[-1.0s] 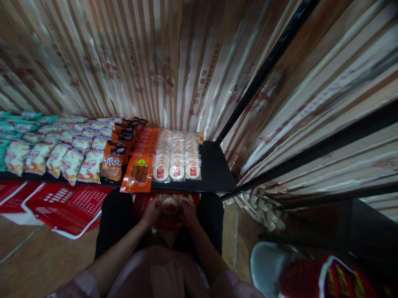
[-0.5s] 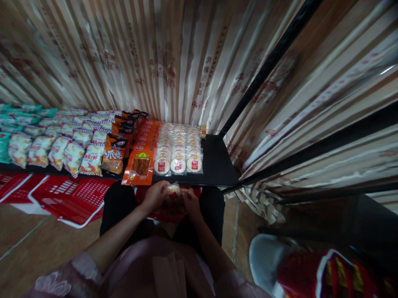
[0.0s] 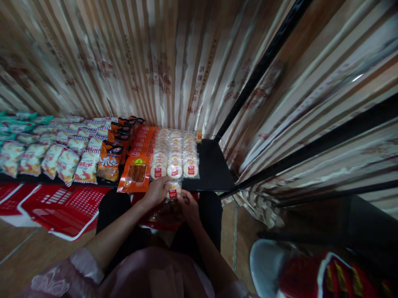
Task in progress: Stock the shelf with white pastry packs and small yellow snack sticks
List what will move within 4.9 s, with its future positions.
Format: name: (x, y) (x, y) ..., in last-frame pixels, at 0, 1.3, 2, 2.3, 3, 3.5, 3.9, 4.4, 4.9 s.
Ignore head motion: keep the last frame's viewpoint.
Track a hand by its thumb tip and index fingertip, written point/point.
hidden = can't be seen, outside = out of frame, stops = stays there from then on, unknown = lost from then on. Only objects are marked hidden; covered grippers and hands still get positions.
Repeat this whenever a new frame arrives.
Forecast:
white pastry pack with red label: (173, 190) (178, 179) (176, 175) (176, 174) (176, 175) (177, 176) (176, 174) stops
left hand: (169, 185)/(172, 180) (167, 190)/(173, 184) (166, 190)/(173, 184) (166, 191)/(172, 183) (173, 193)/(180, 182) (173, 193)/(178, 183) (179, 192)/(182, 182) stops
right hand: (179, 195)/(178, 192) (182, 181)/(183, 184) (181, 179)/(182, 180) (182, 179)/(182, 180) (189, 173)/(193, 163) stops

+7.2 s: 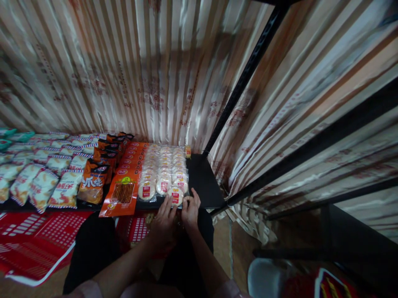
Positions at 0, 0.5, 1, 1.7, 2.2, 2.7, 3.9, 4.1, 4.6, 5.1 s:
white pastry pack with red label: (175, 196) (180, 195) (178, 194) (176, 193) (180, 192) (181, 190) (180, 187) stops
left hand: (173, 219)/(178, 206) (175, 219)/(181, 205) (174, 218)/(180, 204) (173, 217)/(177, 204) (178, 218)/(182, 203) (180, 217)/(182, 202) (179, 211)/(182, 197) (179, 212)/(182, 199) (178, 212)/(184, 198) (178, 209)/(184, 196)
right hand: (185, 199)/(183, 201) (190, 199)/(187, 201) (188, 196)/(185, 198) (186, 195)/(183, 197) (191, 195)/(188, 197) (186, 196)/(188, 193) (186, 192)/(188, 190) (185, 193)/(188, 190) (192, 184)/(190, 180) (190, 177)/(189, 172)

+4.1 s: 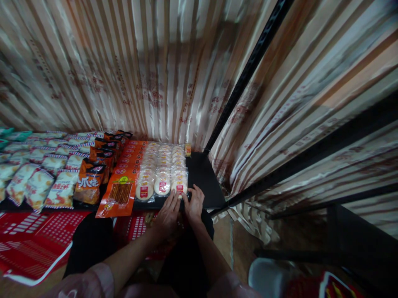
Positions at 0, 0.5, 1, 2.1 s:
right hand: (184, 193)/(187, 190) (192, 184)/(190, 180) (189, 177)/(189, 171) (194, 170)/(191, 165)

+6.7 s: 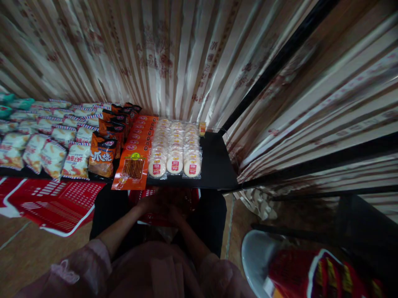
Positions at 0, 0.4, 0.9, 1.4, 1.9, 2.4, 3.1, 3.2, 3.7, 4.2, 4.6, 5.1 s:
small yellow snack stick: hidden hidden hidden hidden (170, 202) (173, 201) (182, 197) (184, 197) (195, 194) (206, 188) (214, 179) (218, 170)
right hand: (162, 213)/(158, 207) (162, 215)/(157, 207) (161, 208)/(158, 204) (166, 207)/(162, 201) (171, 207)/(166, 203) (174, 203)/(169, 201) (185, 203)/(179, 196) (186, 203)/(180, 196) (192, 203)/(190, 193) (203, 194)/(204, 186) (212, 186)/(213, 179) (217, 175)/(218, 170)

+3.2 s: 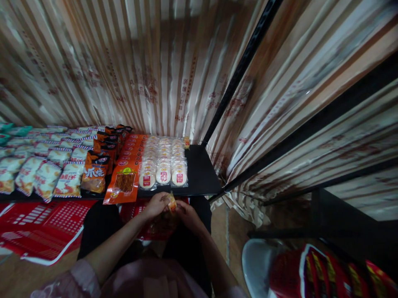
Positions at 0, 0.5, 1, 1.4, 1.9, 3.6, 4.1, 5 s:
small yellow snack stick: (172, 204) (182, 200) (192, 193) (198, 184) (201, 175) (199, 146) (198, 140) (194, 140)
left hand: (174, 198)/(172, 200) (181, 194)/(181, 196) (189, 189)/(192, 190) (196, 182)/(196, 178) (197, 177)/(198, 172) (201, 152)/(201, 153) (195, 148)/(194, 143) (191, 149)/(192, 144)
right hand: (174, 208)/(169, 203) (179, 208)/(178, 200) (190, 199)/(190, 192) (196, 191)/(198, 184) (200, 180)/(202, 177) (199, 155)/(199, 151) (196, 147)/(198, 145) (194, 147)/(195, 141)

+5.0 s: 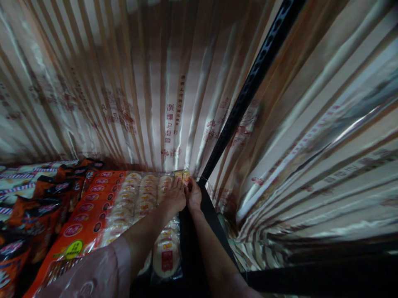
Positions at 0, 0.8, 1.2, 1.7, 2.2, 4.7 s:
left hand: (183, 193)/(184, 184) (184, 190)/(184, 184) (186, 192)/(187, 185) (189, 212)/(191, 206) (183, 240)/(187, 222) unknown
right hand: (187, 186)/(188, 178) (186, 186)/(187, 182) (190, 189)/(190, 183) (192, 205)/(190, 197) (187, 224)/(184, 211) outside

